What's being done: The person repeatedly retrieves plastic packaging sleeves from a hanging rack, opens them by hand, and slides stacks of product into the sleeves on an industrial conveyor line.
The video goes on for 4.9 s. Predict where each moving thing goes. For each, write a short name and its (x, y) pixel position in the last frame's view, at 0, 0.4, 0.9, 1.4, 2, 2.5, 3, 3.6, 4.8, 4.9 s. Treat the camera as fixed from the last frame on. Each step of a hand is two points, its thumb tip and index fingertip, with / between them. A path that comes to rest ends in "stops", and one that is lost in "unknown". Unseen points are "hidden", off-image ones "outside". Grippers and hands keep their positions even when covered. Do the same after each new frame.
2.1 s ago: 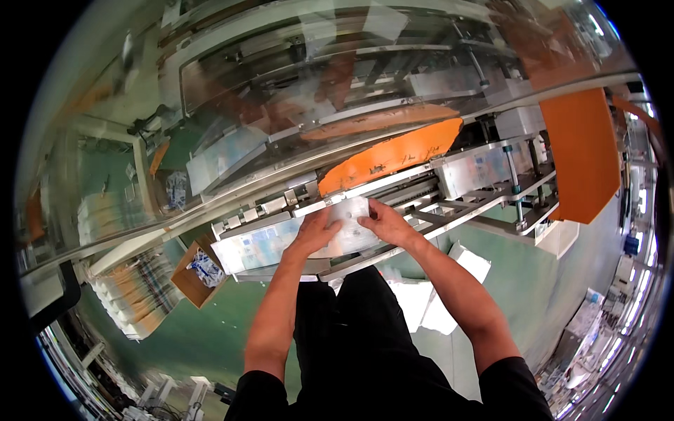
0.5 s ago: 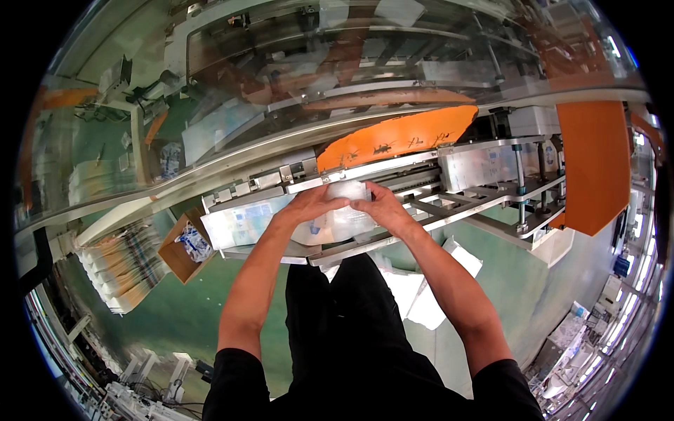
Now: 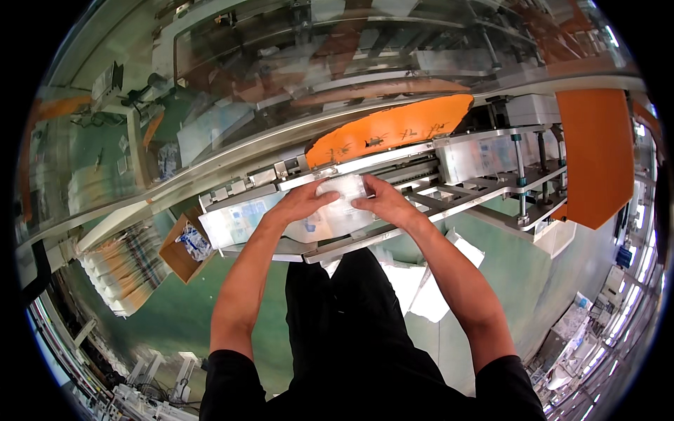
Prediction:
left hand: (339, 197)/(330, 180) (331, 197)/(326, 180) (339, 204)/(336, 180) (346, 226)/(341, 211) (352, 203)/(343, 181) (346, 195)/(338, 176) (341, 195)/(338, 180) (340, 193)/(331, 178) (332, 192)/(330, 178) (332, 192)/(330, 178)
right hand: (355, 203)/(354, 187) (347, 202)/(352, 189) (349, 198)/(350, 187) (356, 215)/(353, 198) (359, 200)/(356, 193) (355, 199)/(353, 191) (352, 196)/(358, 187) (350, 195)/(348, 187) (348, 217)/(354, 208) (347, 218)/(354, 208)

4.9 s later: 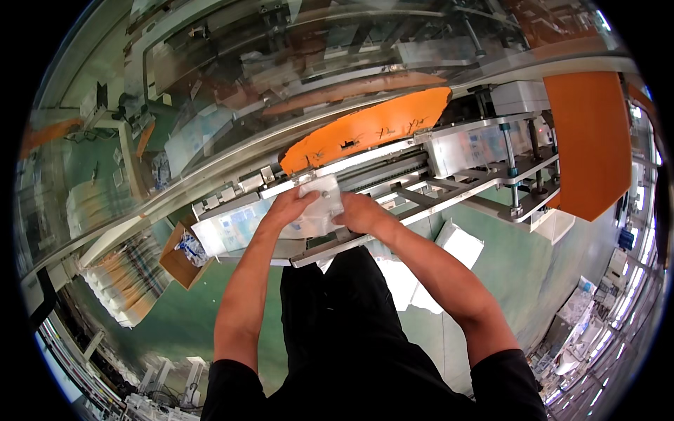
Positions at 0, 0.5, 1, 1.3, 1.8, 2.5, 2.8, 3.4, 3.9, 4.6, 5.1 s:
stack of printed plastic packaging sleeves: (270, 218) (263, 218) (259, 219) (263, 211) (250, 211) stops
left hand: (318, 194)/(316, 180) (315, 196)/(308, 177) (294, 221)/(301, 212) (252, 229)/(256, 222) (248, 263)/(239, 254) (226, 323)/(224, 319) (194, 332)/(192, 328) (137, 318)/(131, 309) (146, 320)/(142, 311) (144, 317)/(142, 311) (144, 314)/(142, 309)
right hand: (335, 219)/(341, 208) (336, 209)/(343, 199) (334, 195)/(336, 193) (335, 201)/(339, 201) (346, 189)/(341, 184) (397, 192)/(406, 184) (210, 299)/(207, 288) (141, 318)/(132, 311) (147, 317)/(139, 309) (143, 315)/(131, 303) (142, 313)/(137, 307)

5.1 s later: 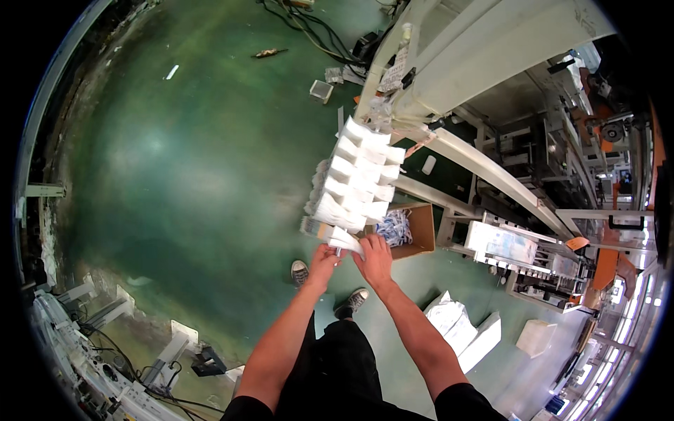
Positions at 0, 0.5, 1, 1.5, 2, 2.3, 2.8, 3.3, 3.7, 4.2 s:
stack of printed plastic packaging sleeves: (333, 236) (319, 259) (372, 322) (471, 378) (556, 334) (592, 295) (541, 268) (530, 243) (517, 236) (525, 245)
left hand: (337, 258)/(335, 249) (333, 278)/(326, 269) (337, 352)/(340, 305) (440, 380)/(454, 366) (486, 338)/(484, 327) (518, 296)/(526, 284) (510, 241)/(504, 237) (511, 215)/(502, 209) (504, 208)/(497, 204) (521, 222)/(513, 217)
right hand: (355, 255)/(362, 242) (347, 285)/(345, 278) (405, 347)/(403, 340) (488, 417)/(497, 410) (615, 361)/(615, 356) unknown

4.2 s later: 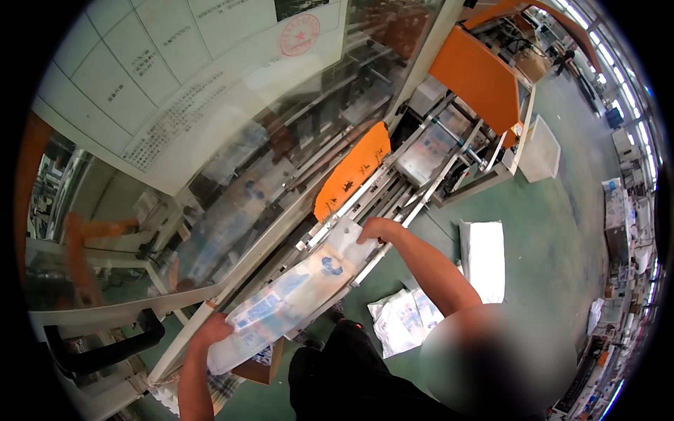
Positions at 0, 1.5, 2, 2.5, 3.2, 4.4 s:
stack of printed plastic packaging sleeves: (289, 299) (284, 296) (290, 290) (293, 288) (295, 285) (296, 279)
left hand: (230, 330)/(232, 322) (221, 320)/(223, 313) (223, 317)/(223, 314) (232, 310)/(234, 305) (237, 311)/(237, 307) (237, 307)/(239, 302)

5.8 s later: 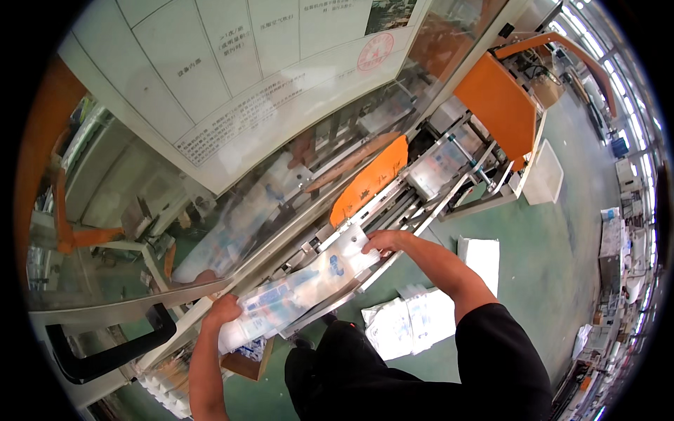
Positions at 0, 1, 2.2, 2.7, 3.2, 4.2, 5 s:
right hand: (365, 252)/(362, 248) (362, 250)/(361, 255) (364, 252)/(366, 246) (365, 253)/(365, 251) (370, 249)/(372, 244) (351, 248)/(356, 241) (366, 239)/(372, 240)

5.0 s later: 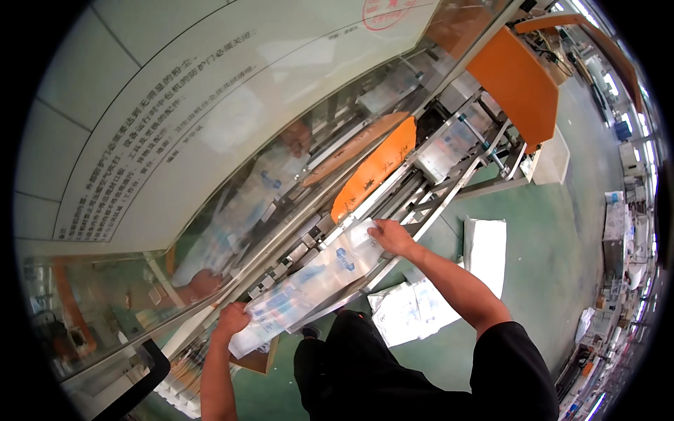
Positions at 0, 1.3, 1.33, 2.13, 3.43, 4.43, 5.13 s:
stack of printed plastic packaging sleeves: (306, 287) (304, 289) (304, 289) (311, 285) (262, 337) (262, 337) hidden
stack of printed plastic packaging sleeves: hidden hidden hidden hidden (199, 410) (224, 419) hidden
left hand: (246, 315)/(248, 310) (245, 316)/(249, 309) (246, 315)/(250, 309) (258, 320)/(256, 318) (204, 420)/(188, 415) (219, 418)/(215, 415) outside
right hand: (370, 230)/(376, 230) (375, 240)/(373, 233) (374, 240)/(373, 232) (370, 238)/(374, 234) (221, 412)/(208, 400) (230, 415)/(220, 411) outside/(256, 419)

